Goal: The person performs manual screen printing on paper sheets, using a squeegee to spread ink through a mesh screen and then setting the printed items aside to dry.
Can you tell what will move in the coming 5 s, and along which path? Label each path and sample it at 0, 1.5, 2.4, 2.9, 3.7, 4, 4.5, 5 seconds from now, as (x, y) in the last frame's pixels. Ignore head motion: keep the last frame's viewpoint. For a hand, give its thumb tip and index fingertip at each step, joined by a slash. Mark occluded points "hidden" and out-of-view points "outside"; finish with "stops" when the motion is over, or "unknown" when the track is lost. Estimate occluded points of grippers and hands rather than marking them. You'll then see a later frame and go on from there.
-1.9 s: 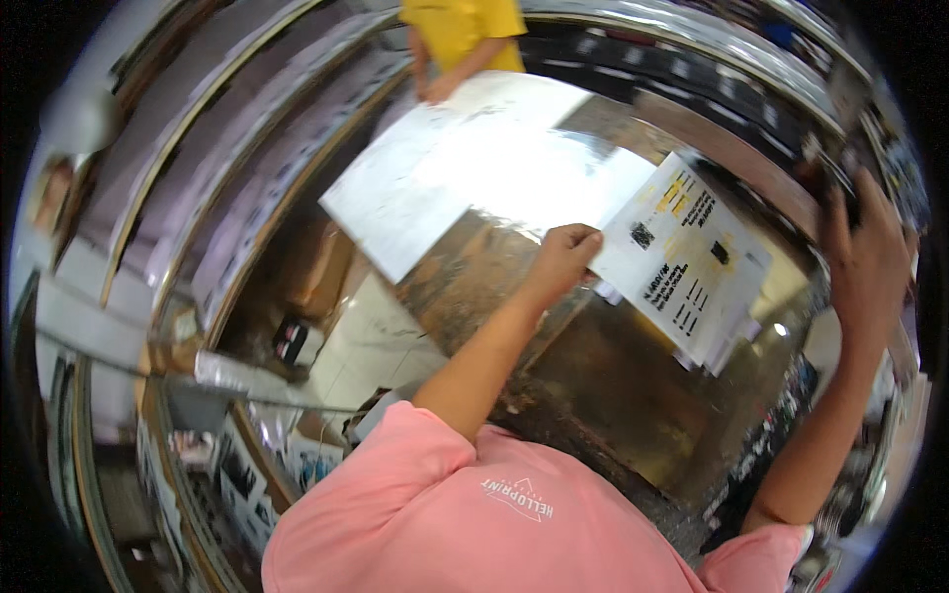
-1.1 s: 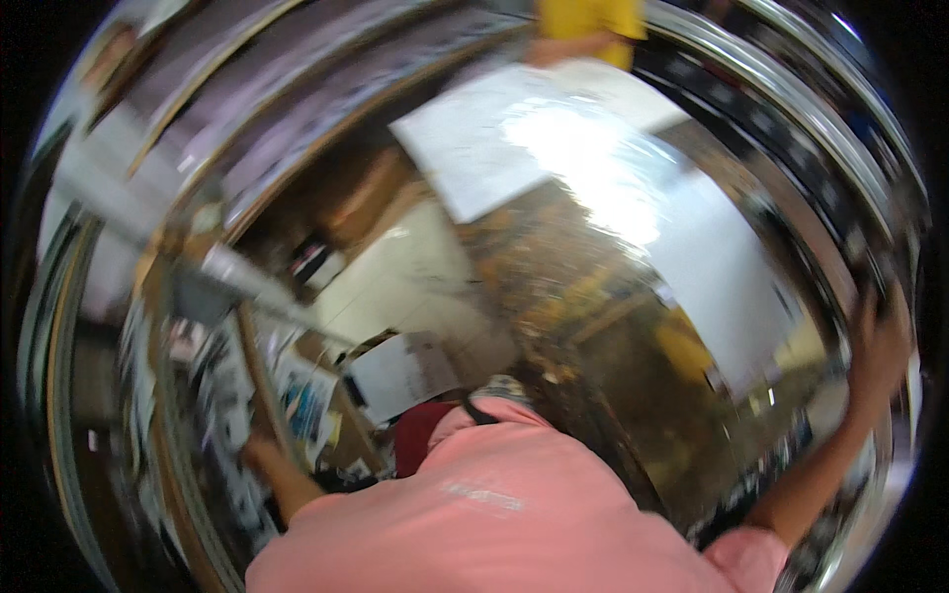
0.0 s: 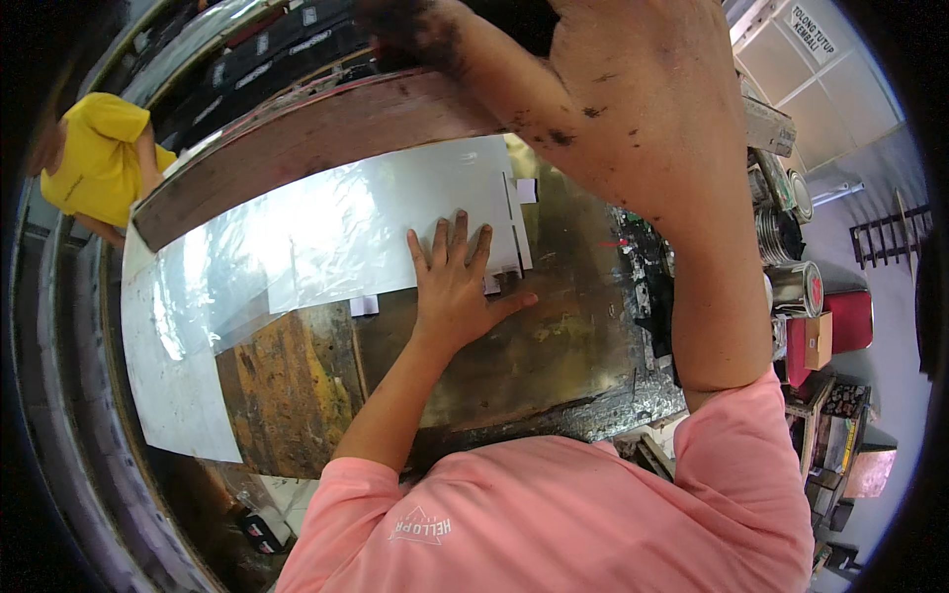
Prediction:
red screen printing frame: (430, 96) (466, 192) (464, 206) (467, 203) (471, 207) (467, 197) (438, 140) (355, 41)
ink-stained squeegee: (445, 27) (492, 257) (466, 167) (482, 273) (462, 97) (480, 241) (464, 63) (467, 39)
left hand: (530, 301)/(479, 227) (392, 361)/(326, 308) (408, 375)/(339, 324) (406, 364)/(345, 319) (408, 386)/(336, 327) (396, 367)/(326, 319) (392, 297)/(323, 254) (317, 258)/(273, 244)
right hand: (433, 22)/(549, 18) (517, 264)/(505, 229) (489, 172)/(475, 152) (507, 277)/(495, 258) (474, 110)/(460, 81) (509, 238)/(494, 205) (438, 54)/(522, 29) outside

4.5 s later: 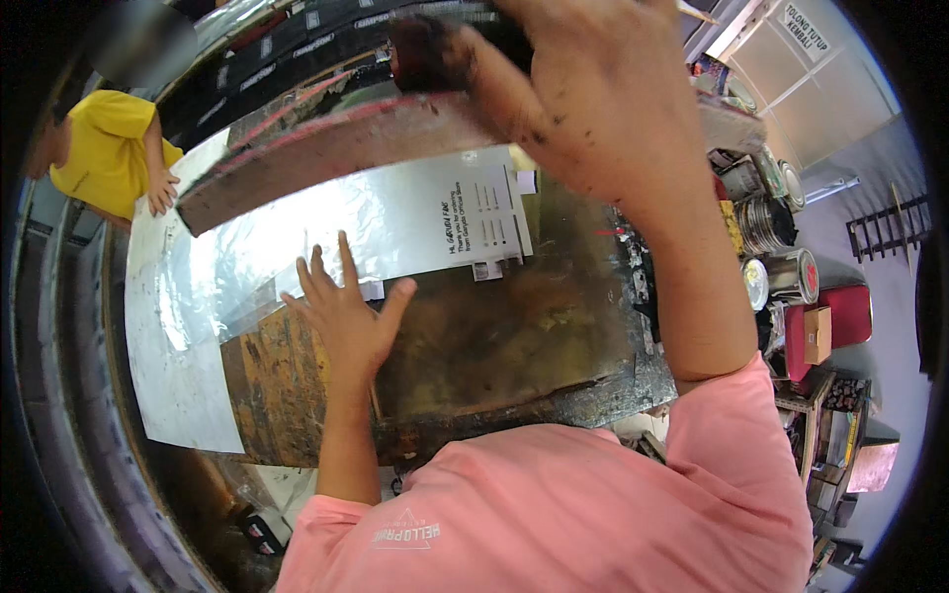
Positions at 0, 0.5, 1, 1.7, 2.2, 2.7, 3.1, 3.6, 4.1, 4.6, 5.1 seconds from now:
red screen printing frame: (445, 119) (371, 33) (357, 96) (458, 55) (432, 38) (470, 191) (464, 197) (467, 197) (460, 153) (338, 43) (344, 97)
ink-stained squeegee: (467, 52) (469, 32) (471, 14) outside outside (466, 116) (452, 93) (478, 268) (478, 157) outside (445, 10)
clear plastic sheet: (408, 222) (384, 205) (212, 301) (119, 269) (119, 269) (119, 269) (119, 269) (119, 269) (119, 269) hidden hidden
clear plastic sheet: hidden hidden hidden (404, 212) (403, 191) (311, 217) (311, 217) (311, 217) (332, 206) (367, 189) (198, 314)
left hand: (396, 284)/(328, 244) (322, 248)/(279, 236) (226, 331)/(185, 332) (535, 306)/(498, 231) (486, 277)/(442, 227) (404, 361)/(345, 310) (408, 373)/(355, 326) (400, 359)/(353, 323) (332, 302)/(260, 261) (326, 242)/(281, 227) (183, 346)/(158, 348)
right hand: (446, 43)/(517, 23) outside (476, 16)/outside (432, 8)/(517, 8) outside (483, 133)/(469, 103) (469, 104)/(457, 83) (495, 264)/(486, 254) (451, 194)/(491, 140) outside (443, 12)/outside

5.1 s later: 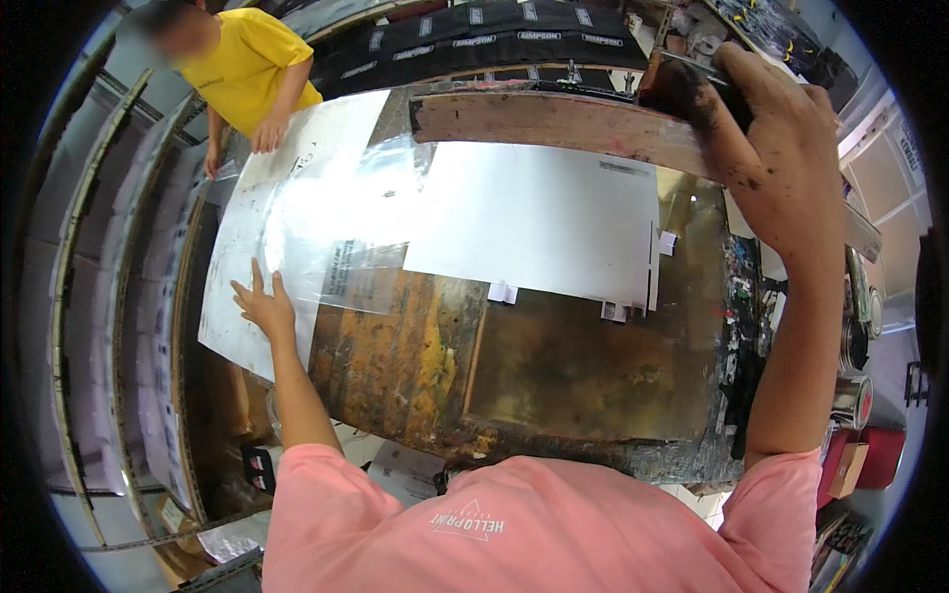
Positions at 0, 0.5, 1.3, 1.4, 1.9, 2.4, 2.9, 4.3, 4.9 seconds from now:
red screen printing frame: (593, 119) (642, 143) (691, 140) (679, 128) (689, 155) (680, 170) (621, 242) (673, 164) (589, 114)
ink-stained squeegee: (697, 89) (687, 109) (689, 113) (689, 113) (690, 115) (682, 124) (613, 311) (698, 128) (720, 94)
clear plastic sheet: (319, 245) (296, 219) (296, 219) (296, 219) (296, 219) (296, 219) (296, 219) hidden hidden
clear plastic sheet: hidden (543, 228) (556, 215) (561, 214) (556, 215) (566, 229) (566, 229) (563, 239) (354, 212)
left hand: (286, 268)/(257, 259) (597, 332)/(571, 252) (642, 357)/(633, 285) (637, 352)/(623, 275) (619, 361)/(603, 292) (560, 291)/(510, 224) (516, 361)/(476, 306) (523, 299)/(471, 242) (322, 244)/(290, 240)
right hand: (704, 95)/(725, 59) (683, 103)/(713, 78) (688, 77)/(735, 111) (682, 68)/(737, 107) (690, 98)/(731, 110) (672, 124)/(720, 126) (632, 316)/(629, 296) (697, 113)/(745, 127) (758, 107)/(765, 64)

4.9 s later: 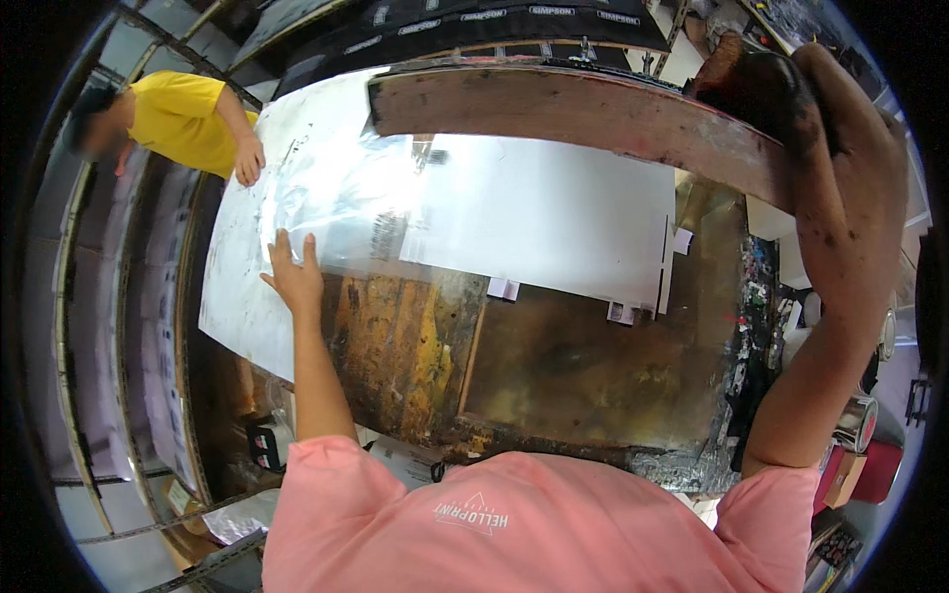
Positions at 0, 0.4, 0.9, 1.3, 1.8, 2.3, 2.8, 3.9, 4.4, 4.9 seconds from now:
red screen printing frame: (593, 104) (617, 119) (701, 177) (669, 127) (636, 127) (622, 125) (708, 174) (708, 183) (646, 239) (624, 237)
ink-stained squeegee: (749, 89) (741, 104) (731, 130) (757, 92) (737, 105) (736, 120) (733, 130) (736, 129) (652, 275) (620, 290)
clear plastic sheet: (341, 208) (293, 204) (293, 204) (293, 204) (293, 204) (293, 204) hidden hidden hidden hidden
clear plastic sheet: hidden hidden (532, 234) (479, 201) (427, 196) (396, 195) (539, 218) (544, 216) (459, 190) (459, 190)
left hand: (315, 236)/(283, 231) (430, 263)/(392, 220) (637, 338)/(613, 258) (435, 238)/(396, 210) (361, 238)/(329, 217) (374, 230)/(348, 203) (615, 326)/(593, 247) (624, 353)/(617, 285) (519, 339)/(465, 255) (508, 368)/(470, 299)
right hand: (793, 111)/(800, 59) (763, 116)/(777, 62) (727, 114)/(782, 132) (741, 87)/(803, 107) (748, 109)/(773, 65) (740, 122)/(771, 86) (727, 124)/(772, 118) (735, 119)/(781, 133) (665, 294)/(682, 260) (642, 298)/(637, 281)

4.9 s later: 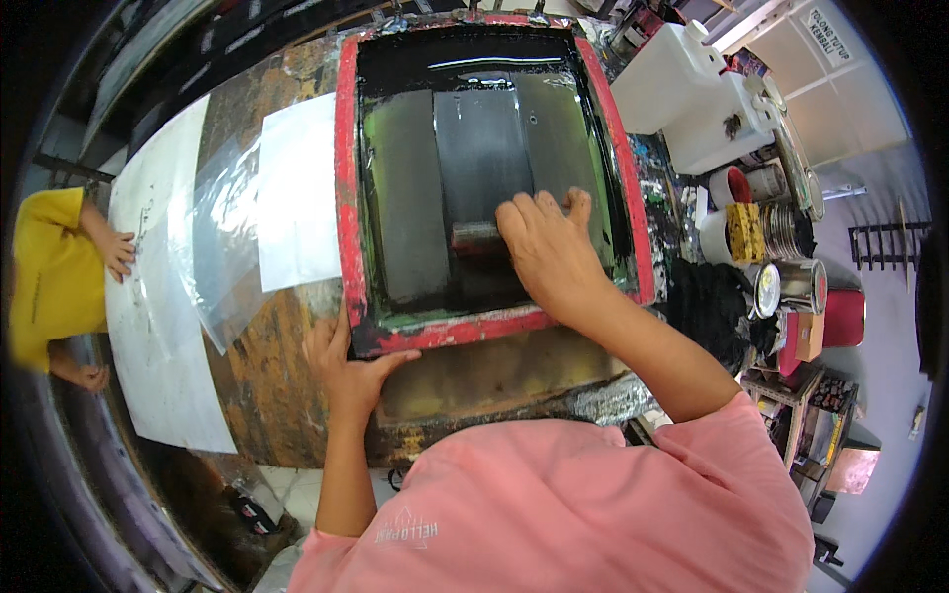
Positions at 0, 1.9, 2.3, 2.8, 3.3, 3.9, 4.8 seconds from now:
red screen printing frame: (486, 178) (414, 39) (459, 4) (517, 36) (495, 153) (484, 177) (480, 136)
ink-stained squeegee: (497, 237) outside outside (540, 115) (520, 209) (471, 76) (515, 100)
clear plastic sheet: (301, 193) (223, 288) (153, 308) (153, 308) (153, 308) hidden hidden
clear plastic sheet: hidden hidden (341, 191) (428, 181) (293, 174) (293, 174) (403, 247)
left hand: (412, 357)/(346, 303) (191, 334)/(166, 334) (417, 255)/(350, 200) (528, 312)/(490, 229) (377, 336)/(304, 269) (410, 366)/(350, 317) (406, 283)/(296, 232)
right hand: (524, 237)/(512, 222) outside outside (587, 9)/(649, 5) (548, 203)/(546, 141) (490, 88)/(479, 67) (494, 141)/(572, 76)

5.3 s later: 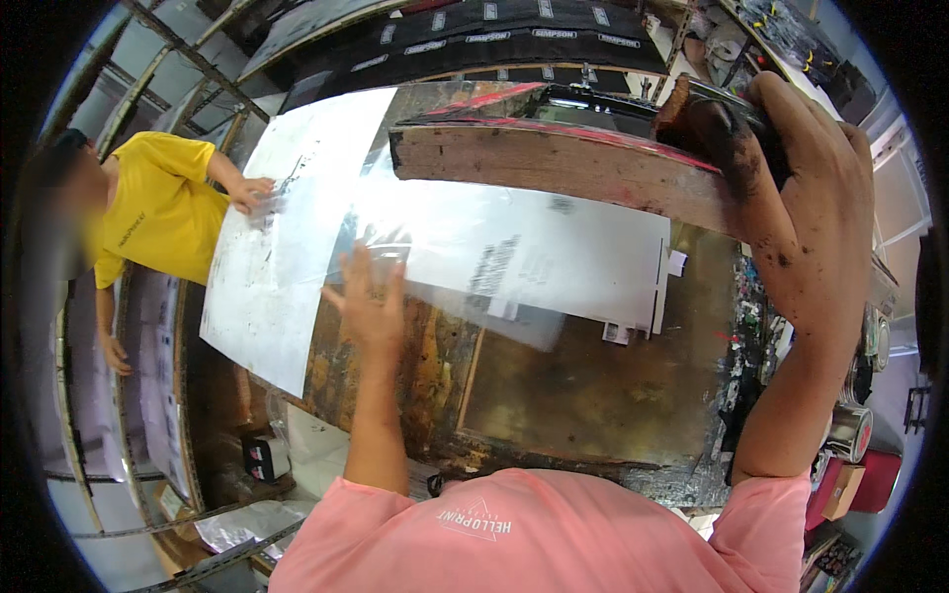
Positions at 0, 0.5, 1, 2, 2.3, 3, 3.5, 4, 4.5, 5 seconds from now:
red screen printing frame: (593, 141) (619, 161) (678, 191) (663, 247) (634, 258) (626, 261) (649, 251) (624, 141) (617, 152) (635, 142)
ink-stained squeegee: (719, 126) (716, 151) (698, 138) (673, 240) (629, 307) (636, 166) (656, 322) (743, 125) (735, 153) (731, 141)
clear plastic sheet: (452, 267) (296, 274) (296, 274) hidden hidden hidden hidden hidden hidden hidden
clear plastic sheet: hidden hidden (541, 238) (465, 207) (465, 207) (465, 207) (465, 207) (541, 245) (354, 272) (254, 266)
left hand: (404, 269)/(365, 243) (386, 277)/(344, 239) (627, 364)/(600, 278) (494, 309)/(445, 224) (512, 367)/(475, 305) (507, 391)/(472, 322) (521, 352)/(459, 281) (537, 299)/(472, 246) (312, 269)/(275, 261) (448, 299)/(405, 242)
right hand: (738, 137)/(766, 80) (721, 156)/(747, 105) (697, 134)/(746, 141) (666, 247)/(709, 216) (648, 316)/(652, 296) (647, 174)/(644, 155) (649, 342)/(678, 314) (766, 136)/(775, 91) (754, 161)/(783, 117) (742, 154)/(771, 130)

